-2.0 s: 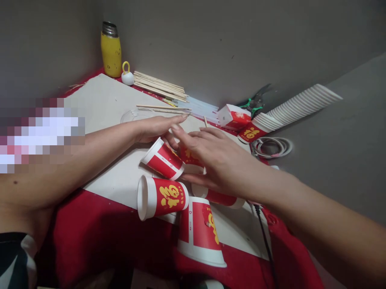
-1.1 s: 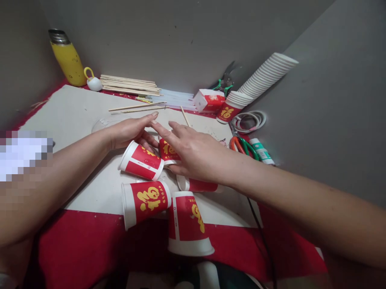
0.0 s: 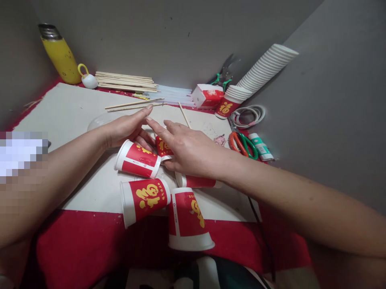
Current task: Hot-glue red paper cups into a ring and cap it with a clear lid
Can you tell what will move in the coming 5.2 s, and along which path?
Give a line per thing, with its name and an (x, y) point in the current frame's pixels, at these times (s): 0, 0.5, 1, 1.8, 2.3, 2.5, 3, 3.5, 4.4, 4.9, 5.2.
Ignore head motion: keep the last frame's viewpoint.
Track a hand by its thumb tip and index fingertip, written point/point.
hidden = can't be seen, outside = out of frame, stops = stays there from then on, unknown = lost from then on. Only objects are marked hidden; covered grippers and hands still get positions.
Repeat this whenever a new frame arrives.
pink hot glue gun: (220, 141) (220, 141) (220, 146) (221, 151) (259, 143) (347, 148) (291, 193) (258, 200) (261, 200) (263, 200) (260, 204)
right hand: (167, 159)/(147, 121) (167, 158)/(147, 120) (176, 161)/(163, 114) (222, 160)/(222, 152) (260, 149)/(262, 139) (332, 157)/(300, 144) (261, 204)/(242, 184) (238, 208)/(216, 192) (235, 208)/(216, 189) (236, 207)/(217, 188) (237, 214)/(215, 193)

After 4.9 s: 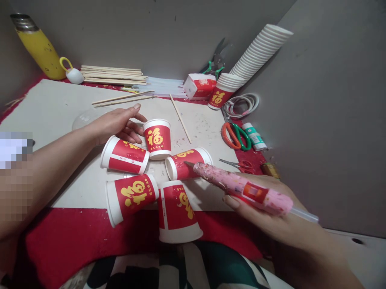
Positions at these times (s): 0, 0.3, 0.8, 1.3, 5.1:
pink hot glue gun: (246, 189) (243, 193) (249, 189) (256, 210) hidden
left hand: (145, 104)/(148, 120) (145, 104)/(147, 120) (144, 103)/(148, 120) (144, 104)/(148, 120) (178, 269)/(188, 264)
right hand: (220, 198)/(201, 180) (220, 204)/(198, 184) (223, 201)/(206, 188) (231, 229)/(206, 208) unknown

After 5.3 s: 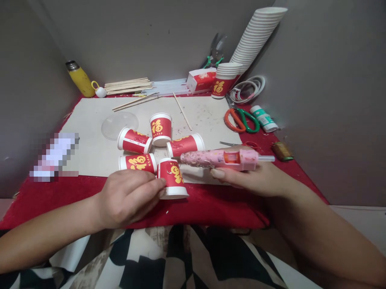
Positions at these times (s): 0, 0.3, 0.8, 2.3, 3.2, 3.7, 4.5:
pink hot glue gun: (223, 159) (233, 152) (226, 153) (210, 165) (212, 166) (216, 167) (218, 160)
left hand: (162, 194)/(168, 188) (164, 174)/(164, 174) (163, 171)/(160, 177) (122, 222)/(114, 231) (160, 194)/(172, 183) (162, 195)/(171, 182) (126, 180)/(125, 157)
right hand: (206, 172)/(195, 170) (211, 165)/(213, 172) (208, 168)/(213, 174) (198, 179)/(180, 168) (199, 180)/(183, 172) (201, 181)/(184, 170) (200, 174)/(178, 161)

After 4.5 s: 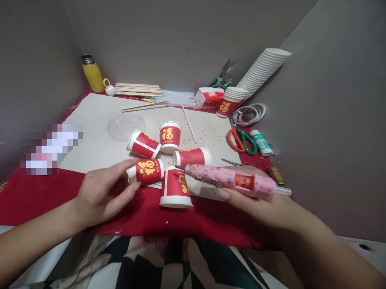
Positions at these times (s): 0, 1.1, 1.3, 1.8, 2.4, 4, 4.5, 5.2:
pink hot glue gun: (234, 179) (198, 172) (199, 172) (196, 172) (193, 174) hidden (185, 175) hidden
left hand: (135, 185)/(141, 162) (137, 183)/(138, 151) stops
right hand: (214, 190)/(192, 174) (184, 184)/(172, 175) (185, 183)/(174, 177) (181, 182)/(172, 177) (179, 185)/(173, 186) unknown

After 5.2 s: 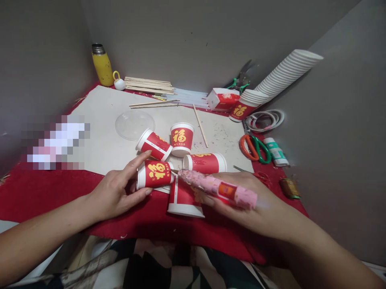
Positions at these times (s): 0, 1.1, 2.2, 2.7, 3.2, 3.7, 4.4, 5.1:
pink hot glue gun: hidden (194, 146) (219, 157) (319, 179) (326, 157) (305, 147) (260, 145) (246, 149)
left hand: (147, 189)/(148, 152) (144, 144)/(140, 158) (144, 145)/(142, 158) (136, 138)/(136, 142) (119, 127)/(118, 127) (123, 130)/(122, 129) (120, 115)/(116, 114) (117, 99)/(112, 96)

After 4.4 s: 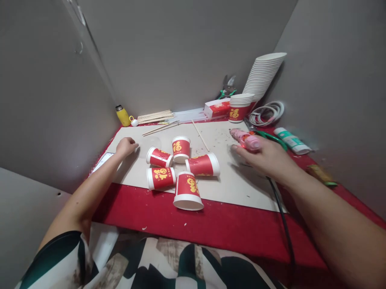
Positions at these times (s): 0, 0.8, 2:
left hand: (138, 143)/(136, 143) (135, 134)/(132, 132) (133, 146)/(131, 142)

